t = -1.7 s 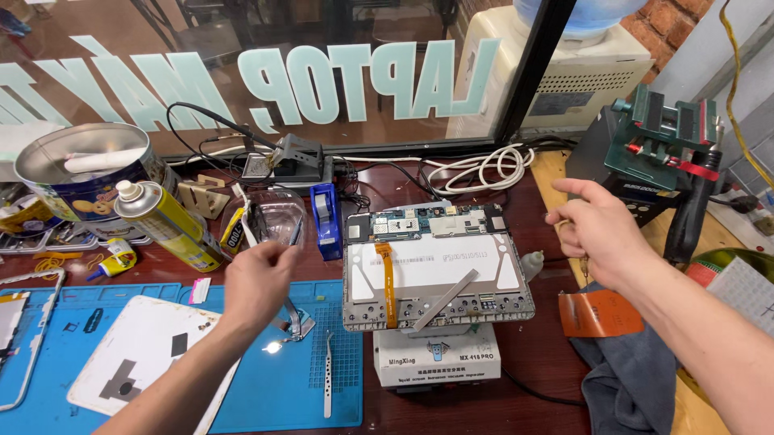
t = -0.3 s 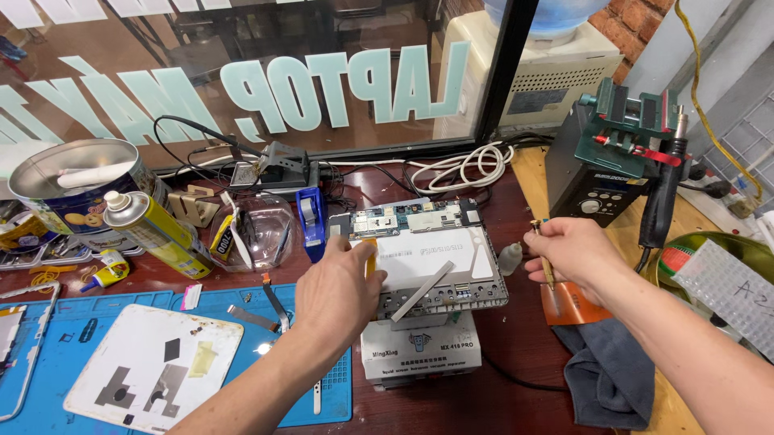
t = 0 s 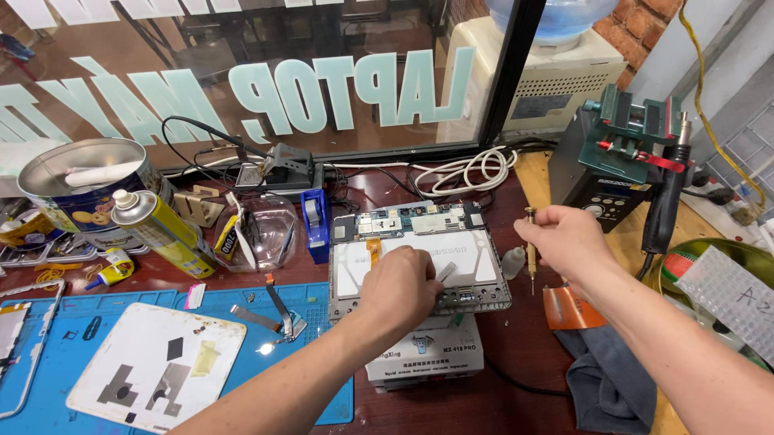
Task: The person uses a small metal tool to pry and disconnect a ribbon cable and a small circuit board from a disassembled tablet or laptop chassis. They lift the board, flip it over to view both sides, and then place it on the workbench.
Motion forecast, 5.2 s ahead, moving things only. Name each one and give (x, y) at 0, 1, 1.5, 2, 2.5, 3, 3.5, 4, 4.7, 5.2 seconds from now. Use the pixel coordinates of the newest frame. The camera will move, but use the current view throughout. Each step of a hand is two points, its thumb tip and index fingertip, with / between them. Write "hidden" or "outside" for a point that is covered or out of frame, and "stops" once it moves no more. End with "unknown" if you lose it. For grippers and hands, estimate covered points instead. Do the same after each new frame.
curved metal tweezers: (317, 380) (317, 380) (317, 380) (277, 292) (429, 232) (395, 244) (386, 245) (397, 240) (409, 226) (402, 236)
flat metal strip: (444, 274) (277, 289) (287, 314) (297, 343) stops
brass precision screwdriver: (531, 251) (269, 269) (303, 325) (294, 339) stops
opened tablet chassis: (420, 263) (420, 263) (420, 263) (420, 263) (420, 263) (409, 271) (405, 272) (410, 270) stops
left hand: (437, 287)/(427, 284) (279, 277)/(288, 268) (304, 336)/(298, 333) (268, 277)/(269, 284) (374, 241)/(358, 231) (378, 277)/(371, 258) stops
right hand: (518, 225)/(525, 234) (331, 188)/(341, 208) (411, 185)/(408, 200) (446, 210)/(444, 222) (429, 247)/(420, 238) (409, 247)/(410, 243) (401, 247)/(406, 246) (410, 242)/(413, 242) (419, 228)/(422, 229) (421, 239)/(423, 240)

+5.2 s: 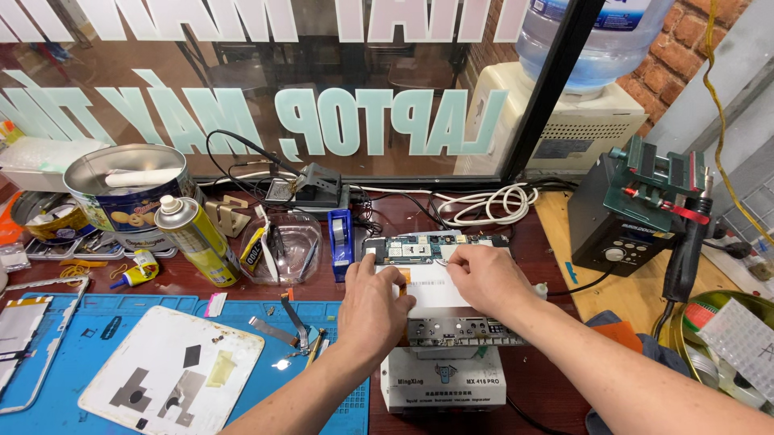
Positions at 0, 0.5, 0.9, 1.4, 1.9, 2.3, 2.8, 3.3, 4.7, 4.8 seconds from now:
curved metal tweezers: (441, 263) (446, 257) (476, 235) (503, 234) (515, 236) (513, 239) (518, 248) (522, 254) stops
blue circuit board with metal shields: (433, 248) (433, 248) (433, 248) (455, 250) (458, 252) (463, 249) (472, 252) stops
left hand: (411, 305)/(401, 285) (412, 307)/(403, 284) (418, 287)/(401, 258) (440, 239)/(438, 238) (434, 237)/(430, 239) (439, 233)/(434, 235) (464, 240)/(465, 243) (467, 240)/(466, 241) (481, 234)/(470, 237) (481, 235)/(470, 236)
right hand: (452, 267)/(453, 268) (450, 261)/(455, 261) (482, 245)/(481, 242) (508, 246)/(507, 241) (520, 248)/(517, 245) (516, 251)/(512, 247) (522, 259)/(517, 257) (523, 265)/(517, 263) (530, 263)/(522, 262) (529, 263)/(522, 262)

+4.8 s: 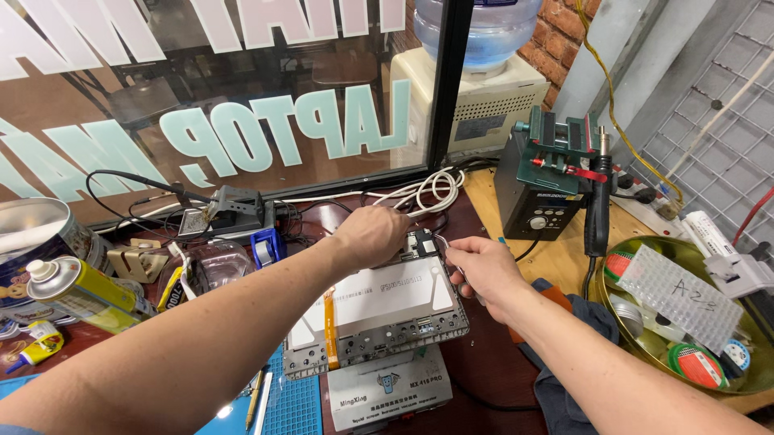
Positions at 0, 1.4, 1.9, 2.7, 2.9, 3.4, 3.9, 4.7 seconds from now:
curved metal tweezers: (443, 242) (395, 236) (435, 225) (429, 262) (430, 267) (438, 254) (432, 259) (430, 263)
blue circuit board with metal shields: (394, 255) (361, 257) stops
left hand: (400, 232)/(391, 234) (360, 310)/(322, 248) (365, 313)/(339, 247) (427, 314)/(399, 267) stops
right hand: (448, 252)/(443, 252) (411, 250)/(395, 234) (439, 237)/(438, 232) (435, 267)/(439, 265) (434, 272)/(440, 268) (445, 260)/(444, 263) (436, 261)/(440, 261) (437, 259)/(444, 263)

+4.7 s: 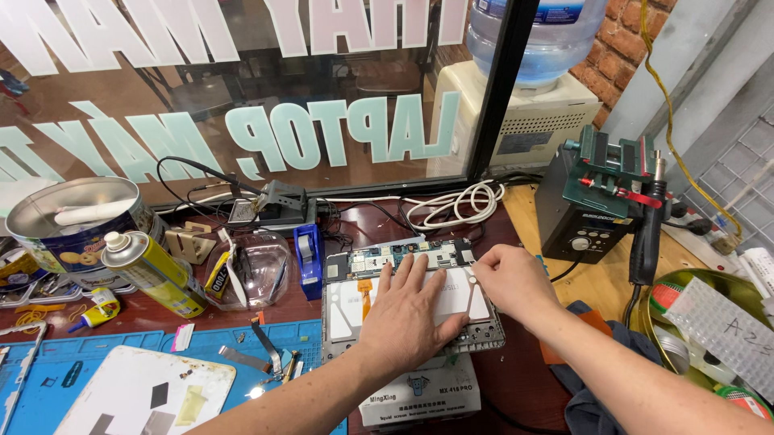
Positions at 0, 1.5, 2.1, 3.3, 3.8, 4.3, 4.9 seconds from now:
curved metal tweezers: (469, 269) hidden hidden (481, 262) (481, 260) (479, 261) (479, 248)
right hand: (478, 266)/(483, 271) (465, 269)/(472, 273) (461, 268)/(470, 272) (489, 265)/(485, 262) (490, 266)/(483, 261) (490, 270)/(487, 271) (488, 255)/(487, 254)

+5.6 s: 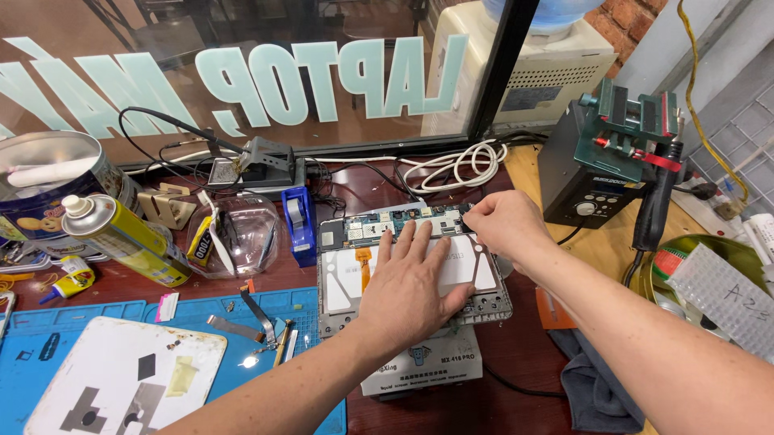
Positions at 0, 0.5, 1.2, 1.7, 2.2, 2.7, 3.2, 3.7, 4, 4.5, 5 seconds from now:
curved metal tweezers: hidden hidden hidden (466, 219) (470, 214) (463, 229) stops
left hand: (467, 291)/(440, 238) (465, 289)/(439, 235) (465, 291)/(437, 237) (463, 276)/(427, 228) (459, 264)/(421, 218) (455, 238)/(433, 200) (454, 238)/(431, 205) (453, 238)/(430, 206) (454, 240)/(431, 206) (453, 237)/(429, 201) (459, 233)/(437, 205)
right hand: (468, 219)/(470, 223) (460, 217)/(469, 221) (463, 214)/(470, 216) (471, 223)/(472, 221) (473, 223)/(470, 223) (476, 234)/(476, 230) (474, 238)/(475, 238) (471, 239)/(469, 241) (475, 233)/(473, 231) stops

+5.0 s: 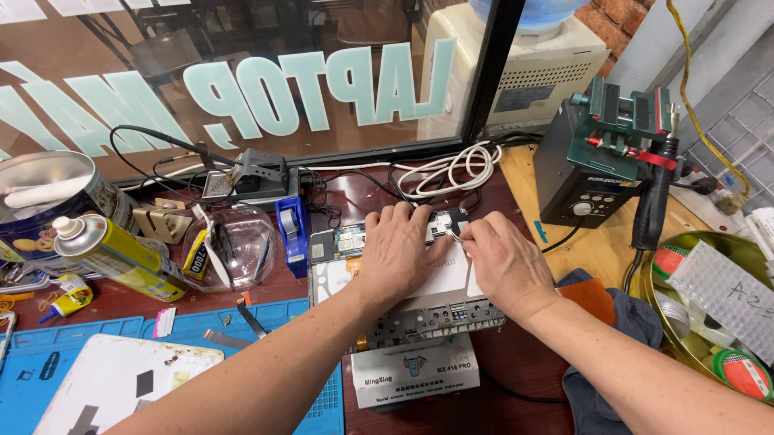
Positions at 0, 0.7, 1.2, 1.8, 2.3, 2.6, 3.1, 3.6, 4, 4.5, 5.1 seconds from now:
curved metal tweezers: (457, 238) (489, 219) (472, 205) (467, 201) stops
blue circuit board with metal shields: (434, 227) (434, 227) (430, 228) (407, 231) (402, 233) (409, 232) (403, 233) (391, 234) stops
left hand: (450, 240)/(428, 212) (450, 240)/(415, 197) (446, 241)/(410, 189) (373, 215)/(368, 195) (365, 233)/(358, 215) (397, 225)/(398, 219) (358, 199)/(362, 191) (316, 237)/(324, 226) (318, 244)/(321, 223) (320, 241)/(323, 223) (283, 230)/(285, 227)
right hand: (466, 246)/(469, 239) (464, 226)/(475, 223) (446, 228)/(450, 221) (442, 227)/(451, 226) (442, 220)/(449, 220) (442, 221)/(448, 218) (444, 222)/(450, 219) (446, 219)/(452, 217) (442, 215)/(453, 218) (446, 218)/(451, 219) (447, 222)/(455, 222)

